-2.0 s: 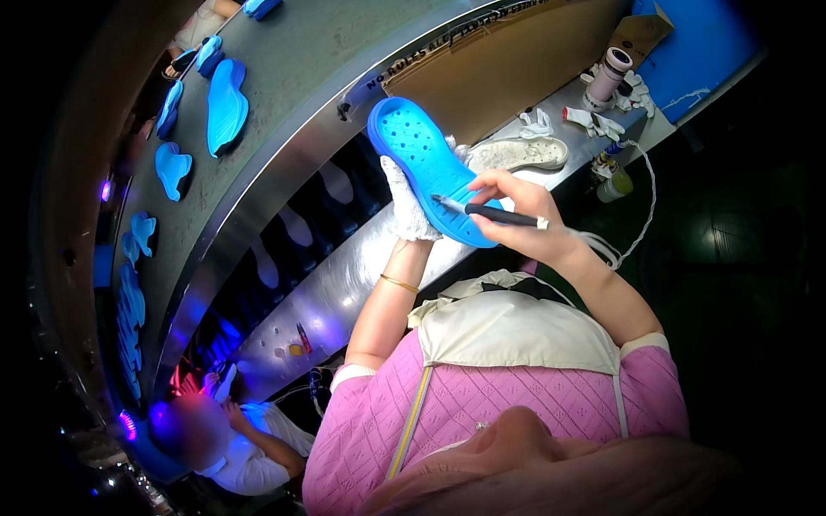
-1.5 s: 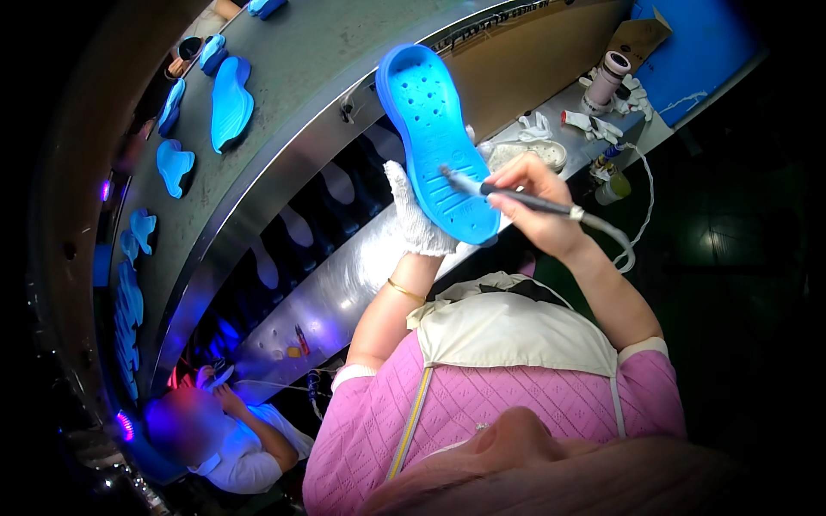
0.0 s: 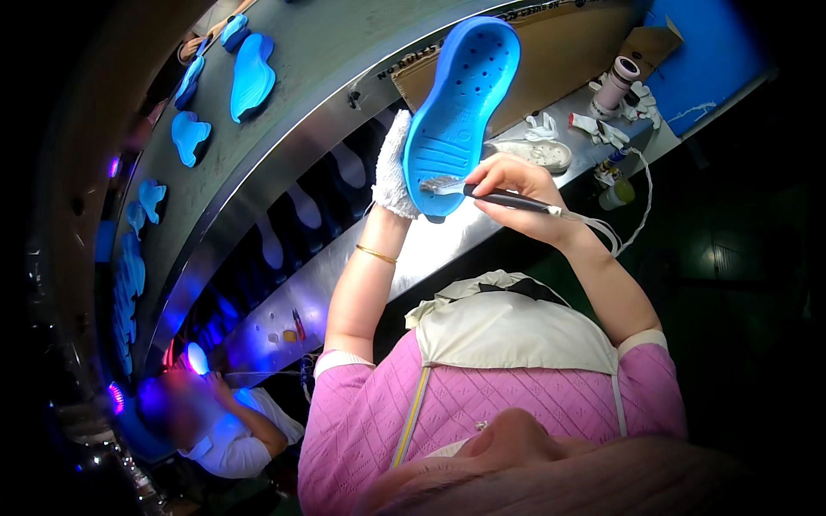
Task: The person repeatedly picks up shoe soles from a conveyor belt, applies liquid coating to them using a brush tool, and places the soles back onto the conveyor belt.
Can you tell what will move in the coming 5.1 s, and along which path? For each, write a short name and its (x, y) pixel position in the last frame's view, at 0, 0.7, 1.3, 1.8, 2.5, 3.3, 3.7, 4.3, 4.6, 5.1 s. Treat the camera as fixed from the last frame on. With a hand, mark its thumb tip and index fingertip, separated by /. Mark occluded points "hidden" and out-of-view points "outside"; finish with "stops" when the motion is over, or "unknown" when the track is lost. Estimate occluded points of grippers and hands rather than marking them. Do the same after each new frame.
black brush tool with hose: (497, 197) (535, 197) (534, 157) (517, 149) (518, 173) (493, 191) (453, 179) (436, 235) (460, 246) (436, 260)
blue shoe sole: (458, 116) (539, 172) (489, 170) (418, 162) (320, 19) stops
blue shoe sole: (252, 75) (252, 75) (252, 75) (252, 75) (252, 75) (352, 264) (418, 234) (402, 234) (403, 249) (360, 210)
left hand: (393, 114)/(452, 110) (496, 138)/(504, 159) (439, 147)/(497, 159) (395, 156)/(444, 154) (329, 76)/(309, 41) (266, 161)/(330, 156) (344, 194)/(406, 165) (332, 198)/(393, 173) (343, 220)/(414, 201) (310, 225)/(377, 173)
right hand: (483, 205)/(483, 194) (524, 218)/(518, 213) (523, 164)/(521, 152) (500, 155)/(501, 146) (504, 179)/(506, 164) (467, 193)/(476, 180) (433, 182)/(438, 169) (418, 242)/(419, 228) (443, 253)/(445, 242) (421, 266)/(423, 257)

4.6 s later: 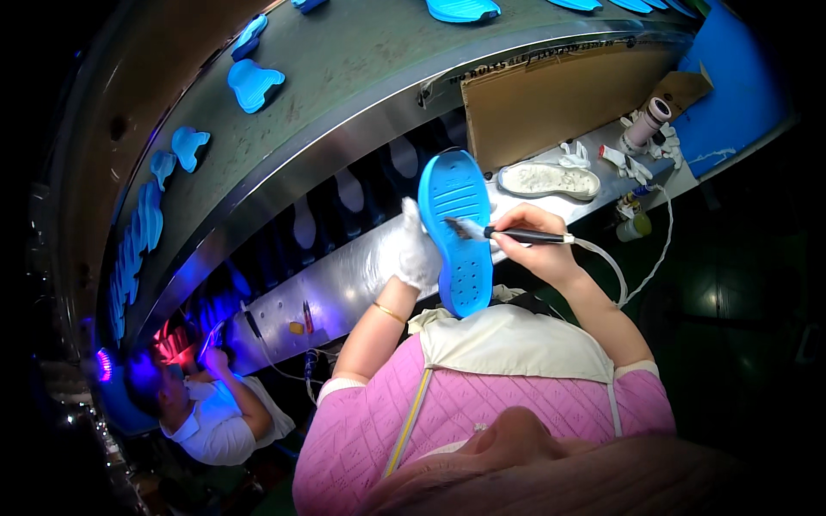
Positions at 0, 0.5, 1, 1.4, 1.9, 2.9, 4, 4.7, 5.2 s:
black brush tool with hose: (514, 235) (493, 243) (505, 232) (514, 231) (510, 230) (538, 182) (535, 225) (516, 243) (522, 258)
blue shoe sole: (457, 232) (418, 189) (390, 173) (450, 170) (462, 184) (488, 215) (458, 190) (446, 147) (450, 144)
left hand: (401, 195)/(468, 190) (360, 198)/(439, 157) (340, 211)/(423, 143) (409, 178)/(470, 153) (459, 147)/(474, 155) (452, 191)/(503, 188) (393, 186)/(466, 156) (396, 184)/(460, 139) (389, 169)/(464, 135)
right hand: (496, 239)/(500, 229) (478, 248)/(481, 239) (493, 237)/(497, 229) (501, 251)/(499, 243) (497, 245)/(497, 242) (517, 185)/(525, 174) (519, 231)/(521, 217) (501, 248)/(500, 240) (507, 270)/(507, 263)

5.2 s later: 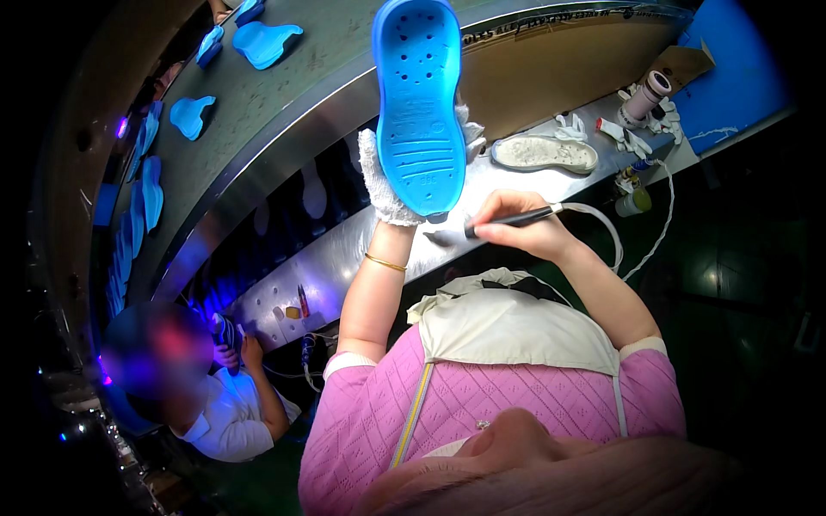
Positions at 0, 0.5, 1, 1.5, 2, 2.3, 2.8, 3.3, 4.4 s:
black brush tool with hose: (497, 223) (491, 209) (514, 196) (539, 179) (509, 204) (537, 135) (527, 124) (564, 130) (519, 154)
blue shoe sole: (421, 107) (464, 120) (499, 167) (491, 132) (479, 126) (478, 139) (453, 127) outside (301, 11)
blue shoe sole: (266, 43) (266, 43) (266, 43) (266, 43) (266, 43) (266, 43) (266, 43) (266, 43) (405, 301)
left hand: (357, 131)/(435, 97) (405, 104)/(466, 107) (469, 129)/(485, 146) (428, 119)/(487, 123) (427, 132)/(487, 121) (426, 139)/(488, 136) (418, 127)/(459, 120) (423, 28)/(421, 12) (287, 189)/(339, 222)
right hand: (482, 236)/(481, 228) (484, 220)/(478, 217) (506, 218)/(501, 213) (524, 188)/(523, 179) (487, 205)/(488, 192) (522, 139)/(518, 128) (519, 134)/(513, 127) (548, 132)/(548, 122) (509, 157)/(509, 143)

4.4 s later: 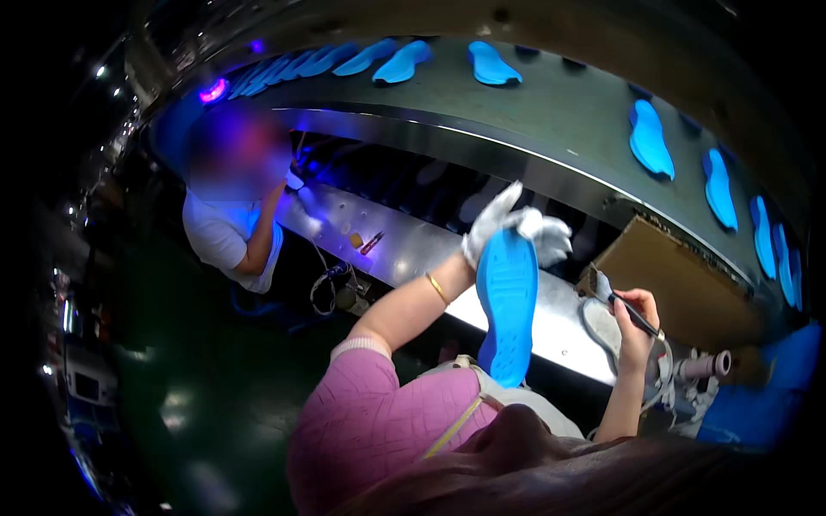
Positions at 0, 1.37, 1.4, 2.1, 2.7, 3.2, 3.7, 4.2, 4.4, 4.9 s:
black brush tool with hose: (625, 306) (550, 322) (549, 323) (538, 314) (563, 313) (557, 313) (597, 311) (576, 308) (572, 305) (549, 319)
blue shoe sole: (507, 307) (515, 287) (515, 290) (522, 220) (555, 226) (558, 258) (549, 216) (547, 296) (546, 285) (541, 258)
left hand: (514, 183)/(526, 231) (498, 245)/(535, 277) (500, 255)/(530, 283) (478, 198)/(559, 213) (533, 202)/(581, 242) (575, 232)/(575, 252) (513, 171)/(557, 190) (542, 250)/(567, 282) (526, 234)/(569, 267) (521, 212)/(564, 239)
right hand: (619, 302)/(626, 295) (535, 316)/(543, 311) (535, 318)/(543, 313) (532, 310)/(538, 305) (541, 311)/(547, 306) (540, 314)/(541, 312) (584, 312)/(591, 305) (564, 296)/(578, 289) (562, 295)/(579, 285) (541, 317)/(553, 303)

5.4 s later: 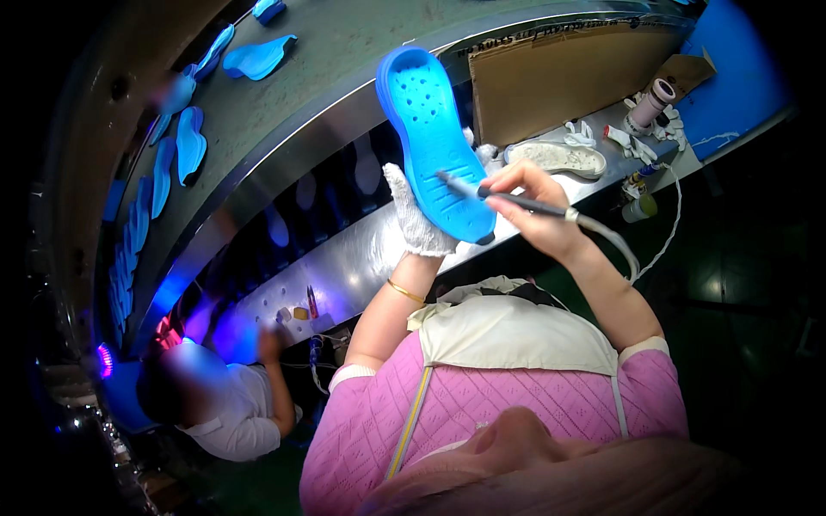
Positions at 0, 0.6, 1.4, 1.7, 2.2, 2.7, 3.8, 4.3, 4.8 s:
black brush tool with hose: (511, 199) (507, 196) (485, 216) (503, 202) (515, 197) (488, 225) (553, 177) (561, 182) (546, 167)
blue shoe sole: (435, 144) (412, 125) (450, 131) (479, 170) (465, 145) (447, 143) (397, 108) (378, 2) (378, 2)
left hand: (378, 166)/(442, 127) (362, 161)/(424, 116) (389, 121)/(447, 120) (444, 132)/(469, 150) (403, 135)/(468, 136) (396, 154)/(458, 136) (333, 107)/(420, 87) (342, 30)/(307, 3) (283, 107)/(281, 81)
right hand: (491, 202)/(497, 189) (491, 199)/(492, 191) (476, 228)/(473, 224) (492, 228)/(484, 223) (496, 206)/(497, 198) (464, 230)/(464, 220) (536, 179)/(535, 173) (544, 183)/(546, 173) (533, 174)/(532, 161)

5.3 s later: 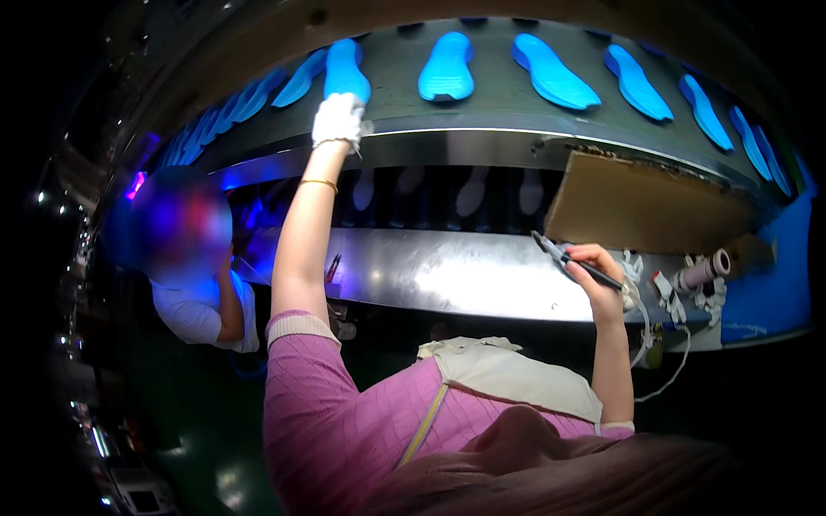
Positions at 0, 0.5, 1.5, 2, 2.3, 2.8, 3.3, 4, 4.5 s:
black brush tool with hose: (578, 263) (561, 246) (525, 235) (509, 224) (504, 208) (507, 211) (496, 204) (554, 258) (589, 281)
blue shoe sole: (345, 74) (329, 96) (302, 116) stops
blue shoe sole: (299, 79) (299, 79) (253, 127) (258, 139) stops
left hand: (359, 108)/(355, 107) (335, 127)/(333, 118) (240, 149)/(248, 136) (234, 122)/(235, 127) (210, 127)/(214, 133) (205, 153)/(202, 164) (230, 124)/(219, 113) (410, 87)/(414, 59) (386, 74)/(401, 75)
right hand: (569, 269)/(573, 259) (553, 246)/(556, 237) (516, 234)/(521, 226) (521, 232)/(526, 226) (514, 212)/(520, 206) (516, 214)/(522, 210) (494, 205)/(498, 197) (540, 256)/(546, 246) (580, 279)/(586, 269)

